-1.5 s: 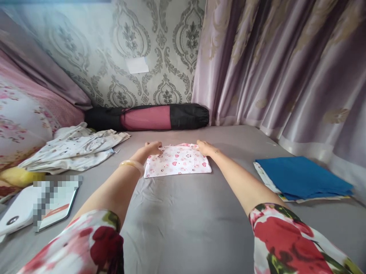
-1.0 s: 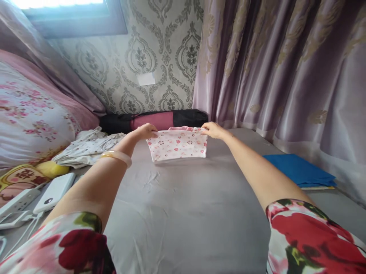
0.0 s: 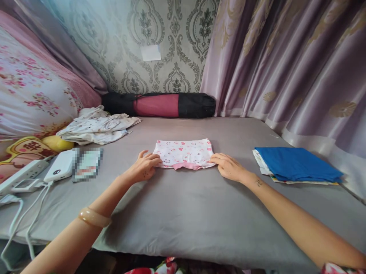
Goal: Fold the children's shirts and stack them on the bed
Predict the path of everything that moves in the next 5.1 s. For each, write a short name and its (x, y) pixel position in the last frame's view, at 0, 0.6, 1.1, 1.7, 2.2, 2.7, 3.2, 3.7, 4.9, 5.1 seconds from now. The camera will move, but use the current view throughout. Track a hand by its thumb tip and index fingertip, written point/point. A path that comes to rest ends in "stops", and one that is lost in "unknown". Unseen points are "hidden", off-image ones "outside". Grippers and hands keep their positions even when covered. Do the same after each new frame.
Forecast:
left hand: (151, 167)/(163, 164) (182, 150)/(183, 145) (182, 148)/(179, 145) (170, 149)/(169, 145) (168, 153)/(168, 148) (183, 163)/(180, 153) (173, 148)/(170, 143) (172, 148)/(169, 145) (184, 153)/(183, 148) (184, 153)/(183, 148)
right hand: (221, 164)/(208, 164) (184, 151)/(182, 144) (186, 148)/(188, 142) (197, 147)/(200, 142) (197, 156)/(195, 148) (188, 165)/(183, 157) (197, 147)/(199, 141) (199, 147)/(202, 142) (187, 151)/(186, 145) (187, 151)/(187, 145)

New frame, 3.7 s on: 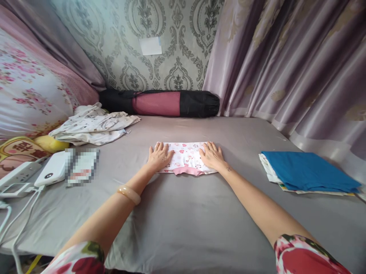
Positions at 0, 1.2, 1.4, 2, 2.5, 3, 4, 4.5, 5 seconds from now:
left hand: (172, 151)/(169, 147) (185, 156)/(184, 150) (185, 157)/(184, 150) (161, 158)/(160, 150) (158, 158)/(154, 149) (156, 157)/(153, 149) (149, 152)/(150, 149) (158, 156)/(160, 149) (163, 162)/(166, 153)
right hand: (200, 149)/(204, 144) (188, 154)/(187, 147) (188, 154)/(188, 147) (174, 154)/(177, 146) (166, 151)/(169, 144) (164, 151)/(167, 145) (152, 152)/(154, 145) (164, 150)/(164, 143) (168, 152)/(168, 145)

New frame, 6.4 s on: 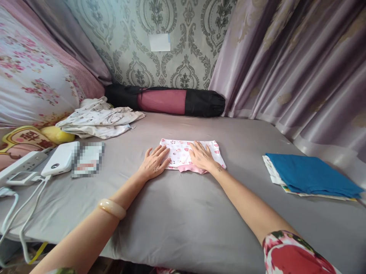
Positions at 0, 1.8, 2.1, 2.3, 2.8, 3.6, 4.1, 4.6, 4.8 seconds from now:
pink-patterned child's shirt with pink collar: (189, 155) (190, 157) (192, 157) (193, 156) (215, 147) (316, 160) (317, 168) (321, 171) (305, 171)
left hand: (169, 159)/(170, 150) (165, 152)/(158, 154) unknown
right hand: (191, 150)/(191, 143) (215, 150)/(216, 153) (215, 151)/(219, 152) (214, 153)/(222, 155) (234, 145)/(243, 151) (339, 143)/(338, 147) (338, 159)/(343, 159) unknown

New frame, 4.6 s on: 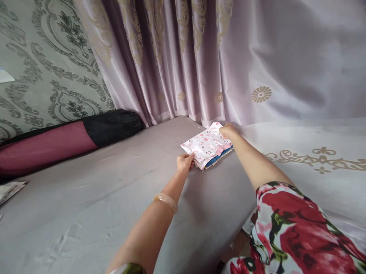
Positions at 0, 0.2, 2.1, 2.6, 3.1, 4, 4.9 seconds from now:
pink-patterned child's shirt with pink collar: (207, 145) (206, 146) (198, 159) stops
white long-sleeved baby shirt with hippo print: (10, 190) (10, 190) (10, 190) (10, 190) outside (61, 175) (108, 152)
left hand: (195, 154)/(193, 157) (198, 156)/(193, 158) outside unknown

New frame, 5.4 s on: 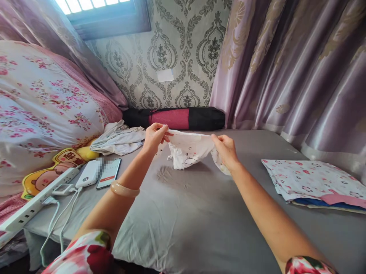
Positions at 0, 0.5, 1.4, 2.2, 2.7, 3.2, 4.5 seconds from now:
white long-sleeved baby shirt with hippo print: (192, 148) (194, 159) (198, 159) (192, 149) (193, 129) (192, 137) (196, 175)
left hand: (170, 126)/(165, 129) (171, 143)/(168, 147) (181, 148)/(181, 147) (167, 122)/(166, 123) unknown
right hand: (212, 135)/(215, 142) (209, 146)/(208, 145) (217, 146)/(215, 146) (221, 125)/(220, 128) (217, 106)/(216, 111) (217, 108)/(215, 112) (208, 139)/(211, 141)

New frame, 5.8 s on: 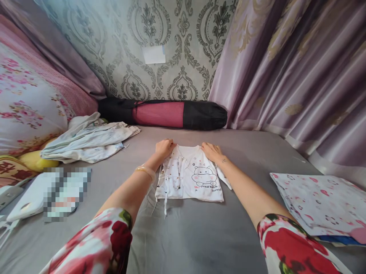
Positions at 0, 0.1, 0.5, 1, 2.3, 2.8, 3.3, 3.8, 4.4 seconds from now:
left hand: (176, 144)/(172, 146) (177, 146)/(173, 146) (171, 144)/(164, 150) (147, 165)/(140, 165) (165, 170)/(167, 170) (168, 199)/(174, 189) (181, 193)/(177, 187) (177, 188)/(177, 189) (190, 191)/(193, 193)
right hand: (202, 147)/(202, 148) (200, 146)/(201, 148) (209, 144)/(211, 152) (228, 177)/(232, 177) (218, 163)/(214, 162) (185, 192)/(186, 184) (189, 181)/(192, 183) (188, 176)/(189, 178) (187, 176)/(185, 180)

